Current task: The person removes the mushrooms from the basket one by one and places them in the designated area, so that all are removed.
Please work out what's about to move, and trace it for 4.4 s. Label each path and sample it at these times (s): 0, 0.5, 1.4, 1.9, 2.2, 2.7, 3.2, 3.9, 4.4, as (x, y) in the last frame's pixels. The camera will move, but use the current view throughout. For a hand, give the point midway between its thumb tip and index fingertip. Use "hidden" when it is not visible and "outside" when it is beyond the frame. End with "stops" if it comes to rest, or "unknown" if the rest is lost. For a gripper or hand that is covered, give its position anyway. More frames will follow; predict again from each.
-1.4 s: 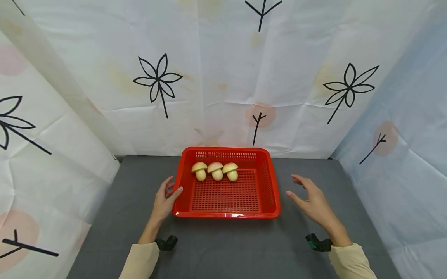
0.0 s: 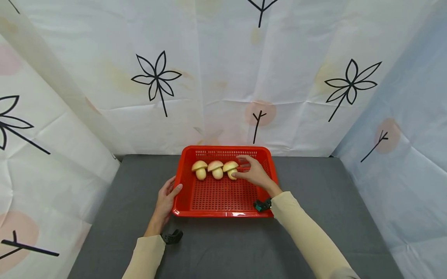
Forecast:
toy mushroom: (230, 170) (231, 169) (232, 168) (241, 159) (258, 156) (285, 161) (295, 175) (295, 183) (296, 183)
right hand: (234, 166) (230, 167) (229, 170) (238, 160) (255, 157) (284, 162) (294, 176) (294, 184) (295, 183)

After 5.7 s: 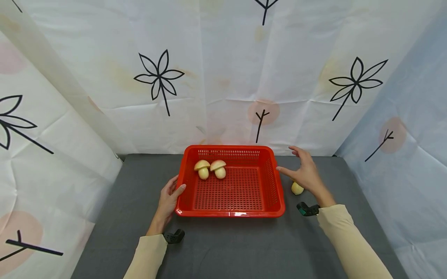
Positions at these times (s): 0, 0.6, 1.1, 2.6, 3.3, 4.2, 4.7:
toy mushroom: (219, 168) (219, 168) (219, 168) (216, 173) (215, 171) (247, 162) (274, 161)
right hand: (284, 158) (248, 157) (225, 164) (214, 175) (213, 173) (246, 164) (273, 162)

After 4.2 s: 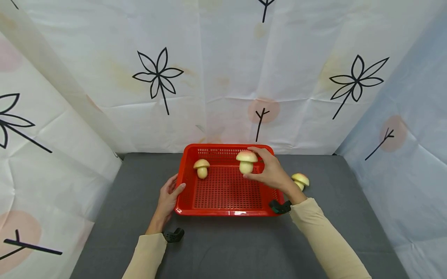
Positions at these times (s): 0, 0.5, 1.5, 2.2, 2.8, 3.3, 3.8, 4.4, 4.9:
toy mushroom: (247, 161) (274, 160) (317, 167) (318, 183) (318, 185) (315, 184) stops
right hand: (245, 163) (273, 161) (317, 169) (319, 184) (318, 187) (319, 182) (306, 168) (257, 158) (221, 164)

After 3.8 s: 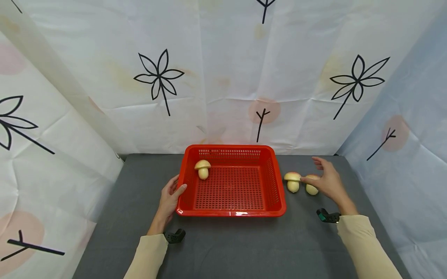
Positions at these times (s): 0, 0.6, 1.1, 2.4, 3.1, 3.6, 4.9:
toy mushroom: (203, 169) (203, 169) (203, 169) (201, 173) (206, 169) (228, 162) (312, 164)
right hand: (307, 169) (258, 159) (222, 165) (200, 173) (204, 170) (226, 165) (312, 165)

